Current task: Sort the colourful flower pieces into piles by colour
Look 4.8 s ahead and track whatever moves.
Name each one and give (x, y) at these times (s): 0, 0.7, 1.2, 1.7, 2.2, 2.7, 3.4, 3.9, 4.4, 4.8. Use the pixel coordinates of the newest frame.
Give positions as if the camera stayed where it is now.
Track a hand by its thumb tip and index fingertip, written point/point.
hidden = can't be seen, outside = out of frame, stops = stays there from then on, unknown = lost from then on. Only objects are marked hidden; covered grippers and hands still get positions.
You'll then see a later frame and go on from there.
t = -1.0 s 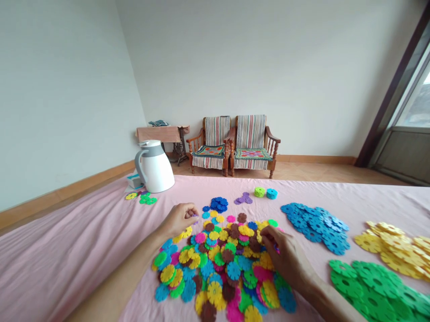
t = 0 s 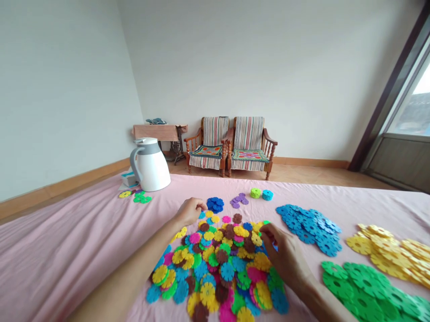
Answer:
left hand: (200, 210)/(208, 211) (205, 215)/(215, 218) (201, 231)/(213, 237) (228, 268)/(234, 264) (209, 238)/(207, 243) (204, 235)/(204, 241) (202, 238)/(206, 241) (199, 238)/(206, 240) (200, 238)/(207, 239) (199, 236)/(208, 237)
right hand: (265, 235)/(263, 240) (270, 231)/(267, 234) (270, 241)/(264, 237) (244, 267)/(230, 252) (249, 256)/(247, 258) (248, 257)/(244, 247) (253, 211)/(250, 212) (234, 253)/(217, 253) (221, 245)/(214, 246) (216, 244)/(214, 239)

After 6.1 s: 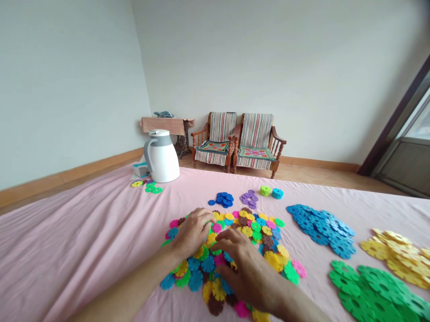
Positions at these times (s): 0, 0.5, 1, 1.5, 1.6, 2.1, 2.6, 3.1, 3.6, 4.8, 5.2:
small purple flower piece: hidden (225, 246) (224, 246) (224, 244) (228, 244) (241, 228) (253, 204) hidden hidden hidden hidden
small dark blue flower piece: hidden hidden hidden hidden (224, 248) (224, 248) (224, 248) (225, 246) (232, 217) (228, 206) hidden
left hand: (210, 223)/(218, 226) (205, 221)/(214, 220) (207, 221)/(214, 221) (207, 221)/(214, 221) (207, 221)/(214, 221) (208, 221)/(214, 222) (214, 228)/(220, 231) (214, 227)/(220, 230) (189, 197)/(188, 199) (202, 209)/(203, 213) (202, 210)/(203, 213)
right hand: (223, 264)/(213, 254) (245, 254)/(234, 246) (227, 246)/(226, 249) (230, 247)/(226, 244) (233, 243)/(231, 249) (246, 229)/(242, 232) (256, 206)/(251, 207) (228, 251)/(223, 244) (237, 217)/(235, 216) (240, 271)/(232, 244) (243, 301)/(237, 255)

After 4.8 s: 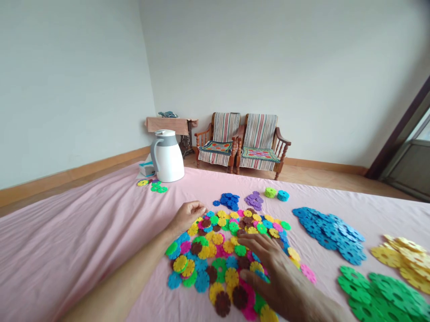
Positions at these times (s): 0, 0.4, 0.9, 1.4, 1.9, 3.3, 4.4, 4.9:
right hand: (247, 273)/(238, 245) (249, 303)/(243, 256) (239, 246)/(228, 232) (223, 273)/(217, 265) (228, 279)/(221, 261) (313, 263)/(307, 268) (288, 244)/(280, 231) (282, 233)/(269, 231)

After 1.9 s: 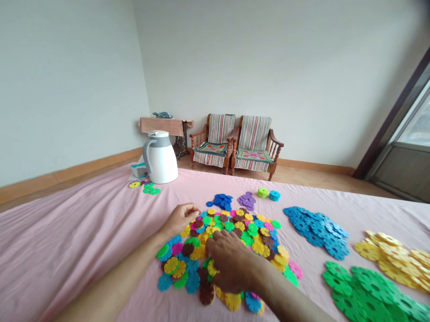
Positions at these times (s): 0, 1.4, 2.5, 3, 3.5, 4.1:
right hand: (219, 279)/(212, 261) (301, 260)/(295, 265) (279, 243)/(271, 230) (272, 232)/(261, 231) (262, 243)/(248, 237) (264, 240)/(254, 229)

